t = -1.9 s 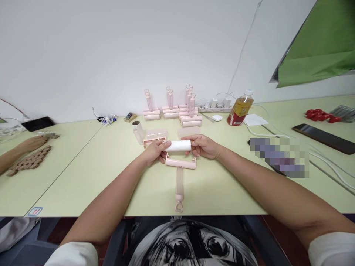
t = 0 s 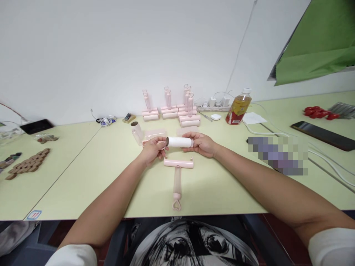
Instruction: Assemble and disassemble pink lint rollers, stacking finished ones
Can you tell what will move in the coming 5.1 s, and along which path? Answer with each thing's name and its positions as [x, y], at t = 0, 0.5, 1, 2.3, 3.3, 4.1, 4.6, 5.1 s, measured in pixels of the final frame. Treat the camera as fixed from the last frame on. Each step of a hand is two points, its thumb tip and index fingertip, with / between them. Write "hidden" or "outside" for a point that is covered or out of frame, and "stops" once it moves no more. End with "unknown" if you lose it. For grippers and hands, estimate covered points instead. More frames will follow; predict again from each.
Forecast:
white adhesive paper roll: [179, 142] [173, 137] [182, 136] [203, 124] [200, 126] stops
pink roller head frame: [179, 163] [179, 163] [179, 163] [179, 163] [181, 165] [176, 147] [177, 158] [180, 158]
translucent pink handle tube: [177, 180] [177, 180] [177, 180] [177, 180] [178, 182] [183, 150] [186, 156] [187, 157]
round pink end cap: [165, 148] hidden hidden [194, 145] [186, 146] hidden hidden hidden
left hand: [169, 143]/[167, 141] [165, 140]/[163, 142] [173, 143]/[171, 144] [194, 148]/[190, 148] [180, 165]/[178, 166] [177, 145]/[173, 146] [182, 158]/[181, 155] [184, 160]/[182, 157]
right hand: [191, 147]/[184, 137] [190, 147]/[188, 147] [185, 133]/[184, 135] [199, 128]/[203, 123] [198, 131]/[201, 124] [185, 158]/[186, 157] [188, 165]/[186, 163] [189, 167]/[185, 165]

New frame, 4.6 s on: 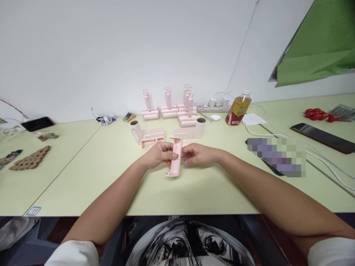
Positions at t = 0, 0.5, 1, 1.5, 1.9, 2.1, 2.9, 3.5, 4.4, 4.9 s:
pink roller head frame: [176, 157] [178, 158] [181, 158] [171, 149] [180, 129] [190, 136] [193, 140] [186, 141] stops
translucent pink handle tube: [184, 156] [185, 157] [188, 156] [182, 137] hidden hidden hidden [160, 142] [165, 142] [168, 143]
pink handle insert with loop: hidden hidden hidden hidden [183, 155] [180, 162] [178, 161] [177, 145] [183, 147] [206, 134]
left hand: [180, 158]/[180, 155] [182, 159]/[180, 156] [186, 158]/[184, 155] [174, 149]/[174, 142] [175, 133]/[177, 130] [184, 138]/[184, 136] [184, 135]/[184, 137] [163, 138]/[161, 144] [178, 149]/[174, 150] [169, 139]/[169, 143]
right hand: [186, 165]/[185, 163] [187, 167]/[184, 165] [190, 168]/[184, 166] [192, 145]/[194, 143] [191, 155]/[185, 155] [186, 164]/[183, 160] [183, 162]/[178, 156] [177, 147]/[180, 151] [182, 138]/[184, 154] [202, 136]/[212, 139]

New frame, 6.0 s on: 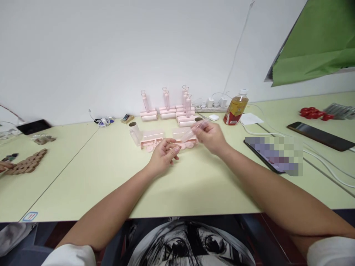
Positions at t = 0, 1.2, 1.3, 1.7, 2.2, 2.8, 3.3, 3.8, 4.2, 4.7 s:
white adhesive paper roll: [198, 121] [198, 121] [198, 121] [198, 127] [189, 121] [167, 148] [170, 149] [174, 153] stops
translucent pink handle tube: [190, 134] [208, 127] stops
left hand: [180, 147]/[176, 144] [180, 155]/[179, 159] [180, 156]/[179, 159] [181, 156]/[180, 160] [176, 145]/[181, 151] [171, 141]/[169, 143] [175, 147]/[173, 145] [181, 155]/[179, 148] [183, 157]/[180, 150] [182, 157]/[179, 152]
right hand: [192, 128]/[194, 130] [207, 121]/[210, 116] [205, 122]/[207, 114] [203, 126]/[200, 123] [196, 130]/[190, 129] [183, 153]/[176, 144] [181, 158]/[176, 155] [185, 138]/[189, 140] [181, 147]/[176, 140] [179, 150]/[171, 138]

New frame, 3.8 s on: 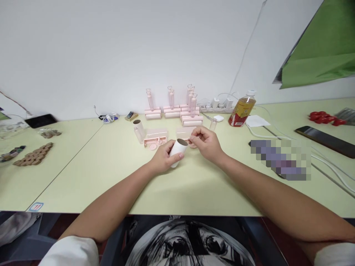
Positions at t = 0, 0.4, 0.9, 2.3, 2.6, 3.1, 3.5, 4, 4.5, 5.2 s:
white adhesive paper roll: [177, 151] [177, 153] [177, 153] [172, 150] [170, 149] [168, 139] [174, 140] [180, 151] stops
round pink end cap: [189, 142] [181, 142] [182, 143] [169, 138] [164, 136] [155, 136] hidden hidden hidden hidden
round pink end cap: hidden hidden hidden [188, 149] [187, 154] [184, 140] [187, 137] [185, 139] [187, 136] [184, 135]
left hand: [184, 155]/[182, 147] [186, 157]/[183, 149] [185, 156]/[182, 151] [174, 141]/[170, 137] [171, 138]/[164, 138] [164, 130]/[163, 133] [171, 134]/[168, 137] [185, 151]/[182, 155] [185, 149]/[183, 153] [183, 150]/[180, 136]
right hand: [188, 138]/[192, 139] [184, 146]/[180, 140] [182, 149]/[174, 137] [188, 153]/[187, 149] [188, 157]/[186, 157] [184, 145]/[188, 146] [186, 143]/[189, 143] [188, 144]/[189, 142] [185, 146]/[186, 130] [182, 153]/[181, 129]

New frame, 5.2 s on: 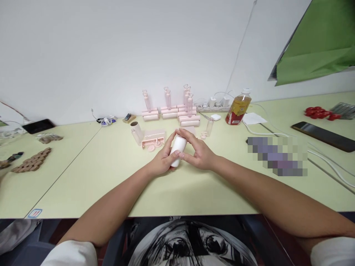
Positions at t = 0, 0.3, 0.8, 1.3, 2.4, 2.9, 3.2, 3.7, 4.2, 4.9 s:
white adhesive paper roll: [177, 150] [174, 148] [166, 141] [167, 143] [174, 150] [174, 151] [174, 151] [174, 151] [174, 151] [171, 151]
pink roller head frame: hidden [189, 140] [185, 143] [178, 158] [180, 158] [179, 159] [179, 159] [179, 158] [179, 158] [174, 157]
round pink end cap: [181, 135] [179, 135] [169, 127] [170, 131] [180, 138] [183, 141] [183, 141] [183, 140] [185, 142] [180, 142]
left hand: [181, 151]/[178, 136] [176, 146]/[174, 132] [167, 138]/[163, 127] [169, 139]/[165, 130] [177, 147]/[176, 135] [177, 153]/[181, 137] [176, 153]/[181, 137] [175, 152]/[182, 137] [176, 155]/[183, 138] [171, 155]/[177, 137]
right hand: [180, 154]/[178, 129] [196, 134]/[193, 130] [197, 140]/[194, 138] [189, 151]/[183, 150] [182, 144]/[181, 148] [180, 138]/[180, 147] [179, 138]/[180, 146] [179, 138]/[179, 144] [180, 139]/[182, 146] [181, 142]/[181, 142]

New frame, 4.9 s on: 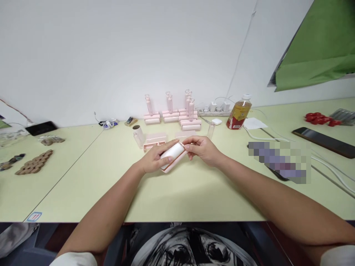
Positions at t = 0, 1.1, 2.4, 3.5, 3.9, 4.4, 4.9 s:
white adhesive paper roll: [172, 154] [163, 144] [163, 142] [153, 138] [158, 139] stops
pink roller head frame: [176, 161] [170, 145] [170, 145] [161, 139] [165, 140] stops
translucent pink handle tube: [211, 132] [187, 135] [184, 146] [178, 137] [180, 139] stops
pink handle insert with loop: hidden hidden hidden [202, 137] [191, 139] stops
left hand: [173, 158]/[178, 140] [165, 142]/[167, 136] [169, 145]/[167, 136] [161, 139]/[157, 137] [165, 141]/[161, 138] [166, 142]/[162, 139] [169, 142]/[163, 140]
right hand: [183, 146]/[182, 146] [195, 135]/[194, 130] [183, 149]/[178, 144] [198, 137]/[199, 139] [194, 136]/[195, 136] [193, 136]/[187, 134] [193, 138]/[188, 134]

